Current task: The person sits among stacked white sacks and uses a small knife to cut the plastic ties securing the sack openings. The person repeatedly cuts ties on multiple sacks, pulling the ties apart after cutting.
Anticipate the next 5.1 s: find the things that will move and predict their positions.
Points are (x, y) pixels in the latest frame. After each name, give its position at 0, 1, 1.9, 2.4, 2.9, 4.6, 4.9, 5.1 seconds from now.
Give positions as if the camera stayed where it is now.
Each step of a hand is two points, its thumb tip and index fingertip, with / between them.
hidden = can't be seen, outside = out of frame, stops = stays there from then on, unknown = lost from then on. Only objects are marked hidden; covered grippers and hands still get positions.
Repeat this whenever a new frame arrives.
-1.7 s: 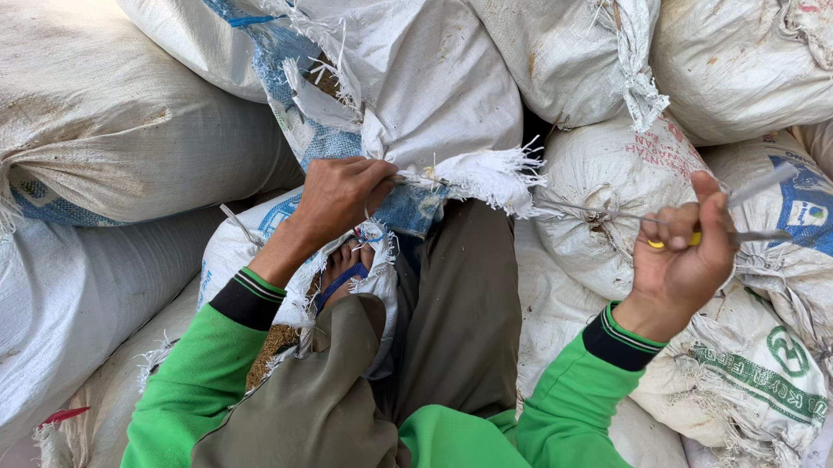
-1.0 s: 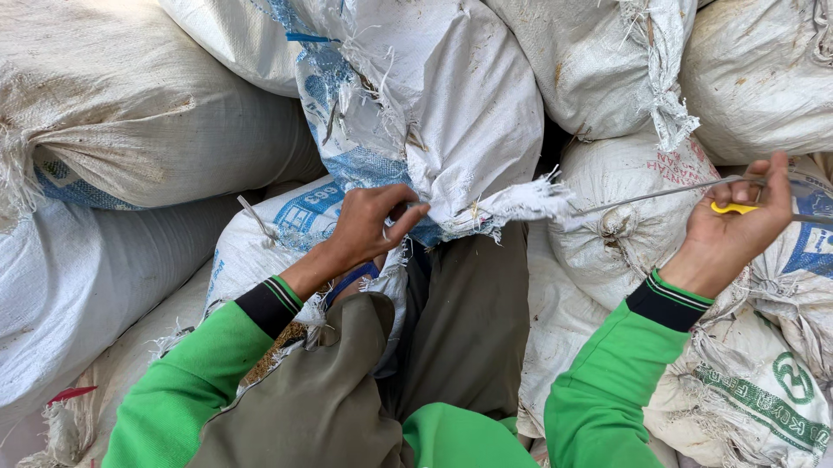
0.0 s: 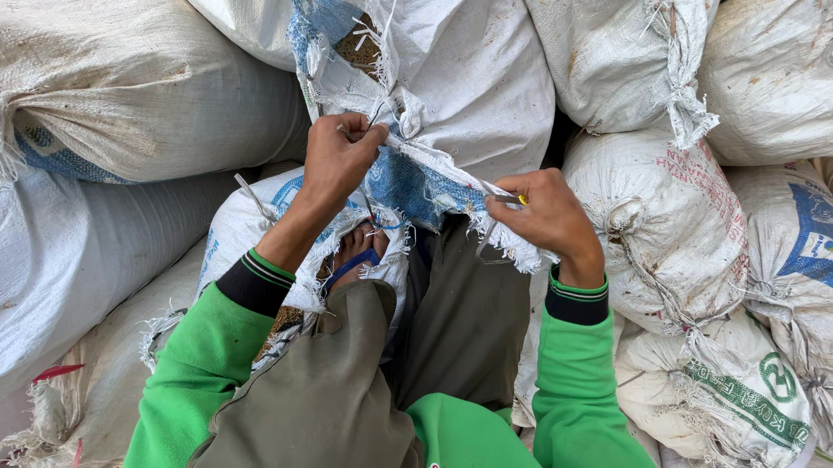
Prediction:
small yellow-handled knife: (515, 199) (617, 134) (746, 66) outside (772, 222) (629, 247) (567, 266) (583, 271)
white sack with blue frayed edge: (442, 110) (444, 98) (444, 99) (440, 129) (440, 88) stops
bunch of grey plastic ties: (371, 130) (441, 163) (613, 89) (709, 100) (331, 90) hidden (230, 62) (218, 83)
left hand: (384, 128)/(373, 153) (366, 116)/(356, 123) (415, 168)/(415, 150) (335, 218)/(342, 204) (339, 102)/(373, 109) unknown
right hand: (490, 204)/(490, 197) (580, 111)/(582, 136) (814, 14)/(769, 34) outside (629, 166)/(616, 158) (611, 226)/(612, 240) (561, 254)/(565, 252) (568, 260)/(575, 249)

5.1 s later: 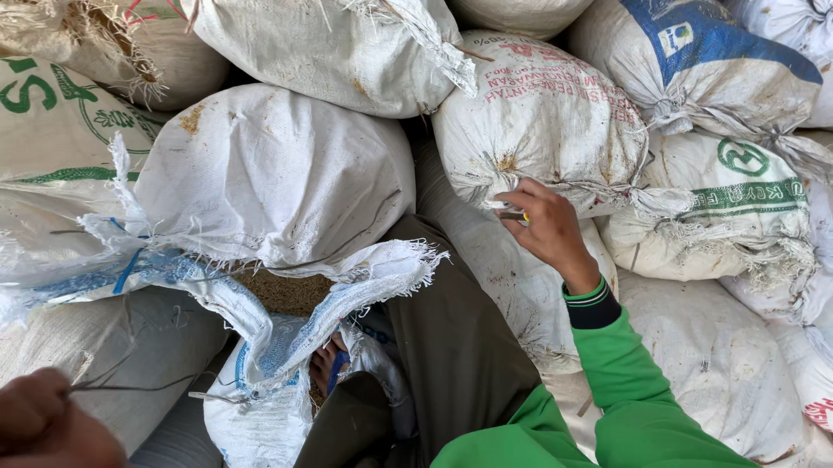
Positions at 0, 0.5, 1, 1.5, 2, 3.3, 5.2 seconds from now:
small yellow-handled knife: (519, 216) (482, 62) (408, 171) (498, 104) (473, 107) (437, 122) (490, 78)
white sack with blue frayed edge: (273, 202) (273, 202) (312, 215) (310, 211) (292, 207) (289, 200) (289, 200)
white sack with yellow tag: (325, 52) (325, 52) (325, 52) (325, 52) (325, 52) outside outside
bunch of grey plastic ties: (98, 383) (328, 233) (340, 186) (336, 184) (331, 181) (400, 123) hidden
left hand: outside/(76, 369) (335, 228)/(339, 164) (344, 166)/(349, 140) (342, 184)/(341, 153) (346, 167)/(357, 156) (410, 130)/(406, 129) unknown
right hand: (501, 217)/(499, 205) (467, 80)/(484, 55) (424, 162)/(417, 143) (487, 120)/(490, 107) (442, 110)/(452, 108) (422, 118)/(426, 119) (455, 85)/(453, 88)

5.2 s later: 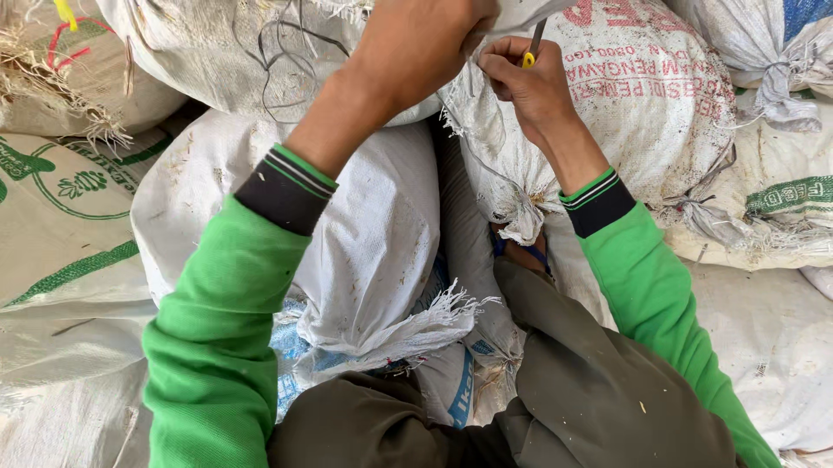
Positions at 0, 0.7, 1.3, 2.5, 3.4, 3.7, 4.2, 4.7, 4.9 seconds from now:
small yellow-handled knife: (531, 52) (497, 54) (492, 65) (509, 117) (475, 92) (489, 91) (589, 49) (548, 45) (559, 41)
white sack with yellow tag: (267, 52) (276, 31) (285, 5) (290, 6) (275, 20) (282, 22) (272, 19) (298, 16) (299, 17)
bunch of grey plastic ties: hidden (275, 58) (293, 99) (304, 123) (312, 150) (309, 143) (298, 132) (283, 104) (276, 99)
right hand: (484, 63)/(481, 67) (460, 63)/(458, 72) (454, 72)/(453, 80) (470, 129)/(474, 128) (439, 104)/(438, 104) (462, 82)/(470, 95) (550, 46)/(542, 50) (502, 53)/(503, 57) (511, 46)/(501, 39)

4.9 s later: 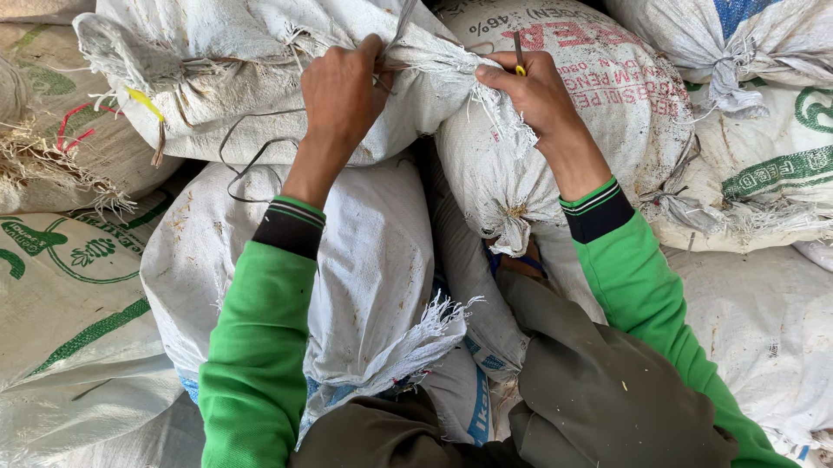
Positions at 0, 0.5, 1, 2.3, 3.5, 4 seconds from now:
small yellow-handled knife: (519, 65) (523, 56) (403, 63) (455, 102) (444, 185) (380, 122)
white sack with yellow tag: (280, 75) (306, 79) (253, 83) (291, 82) (322, 80) (267, 84)
bunch of grey plastic ties: (267, 149) (298, 146) (323, 110) (298, 101) (270, 67) (69, 209)
tan plastic tie: (303, 56) (296, 43) (325, 85) (325, 88) (341, 13) (66, 60)
left hand: (388, 65)/(374, 62) (175, 44)/(231, 95) (364, 96)/(342, 53) (317, 84)/(332, 97) (239, 59)/(240, 59) outside
right hand: (477, 75)/(467, 70) (485, 53)/(480, 49) (367, 71)/(366, 38) (412, 113)/(425, 124) (438, 191)/(430, 178) (353, 137)/(349, 130)

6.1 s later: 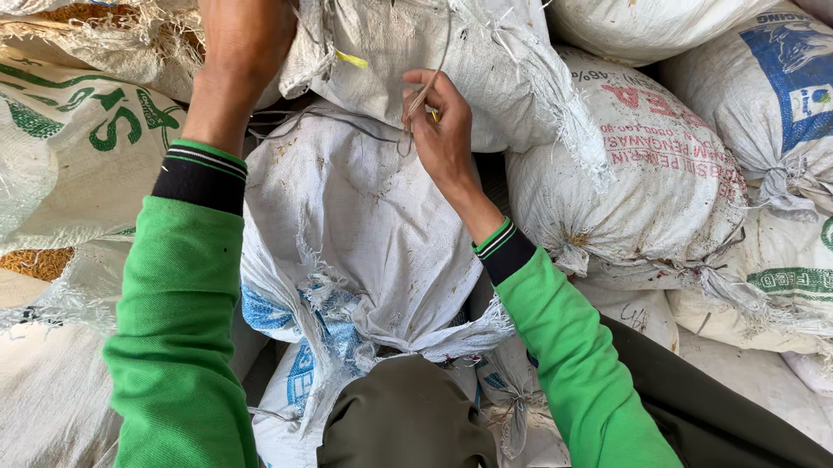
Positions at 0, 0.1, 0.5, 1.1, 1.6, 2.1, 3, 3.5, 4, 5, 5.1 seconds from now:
small yellow-handled knife: (433, 114) (436, 115) (436, 110) (436, 103) (454, 94) (440, 80) (480, 91) (322, 67) (397, 108) (572, 203) (557, 208)
white sack with yellow tag: hidden (422, 62) (420, 37) (431, 58) (415, 57) (416, 57) (416, 57) (433, 58) (409, 41) stops
bunch of grey plastic ties: hidden (292, 119) (326, 79) (329, 38) (390, 160) (342, 108) hidden hidden (243, 123) (442, 152) (460, 176)
tan plastic tie: (432, 81) (441, 87) (396, 18) (396, 18) (396, 18) (396, 18) (396, 18) (396, 18) (434, 91) (493, 204) (481, 211)
right hand: (407, 93)/(405, 77) (409, 95)/(404, 83) (381, 104)/(379, 111) (410, 112)/(418, 104) (415, 84)/(413, 85) (398, 100)/(395, 102) (425, 89)/(417, 75) (310, 36)/(324, 44) outside (539, 215)/(540, 194) (531, 217)/(531, 193)

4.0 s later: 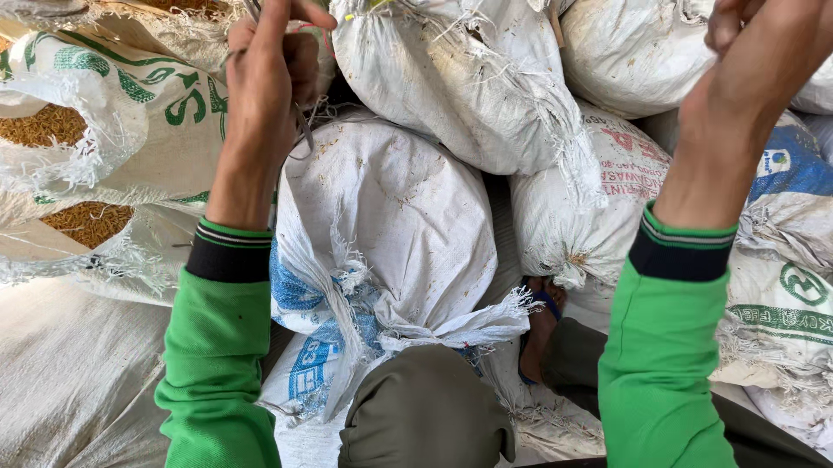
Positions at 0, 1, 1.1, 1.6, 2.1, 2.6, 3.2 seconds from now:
small yellow-handled knife: (435, 122) (584, 217) (571, 220) (627, 226) (575, 231) (611, 229) (593, 240)
bunch of grey plastic ties: (299, 117) (476, 161) (492, 182) (530, 208) (524, 200) (534, 221) (526, 193)
tan plastic tie: (476, 108) (513, 213) (504, 217) (557, 204) (539, 196) (588, 199) (566, 208)
left hand: outside/(320, 39) (499, 174)/(507, 182) (516, 188)/(530, 199) (551, 231)/(558, 260) (528, 229)/(541, 222) (511, 197)/(540, 191) (530, 184)/(543, 189)
right hand: outside/(722, 5) (554, 225)/(558, 206) (547, 226)/(550, 205) (570, 210)/(592, 153) (515, 219)/(522, 191) (556, 208)/(555, 212) (535, 216)/(534, 214)

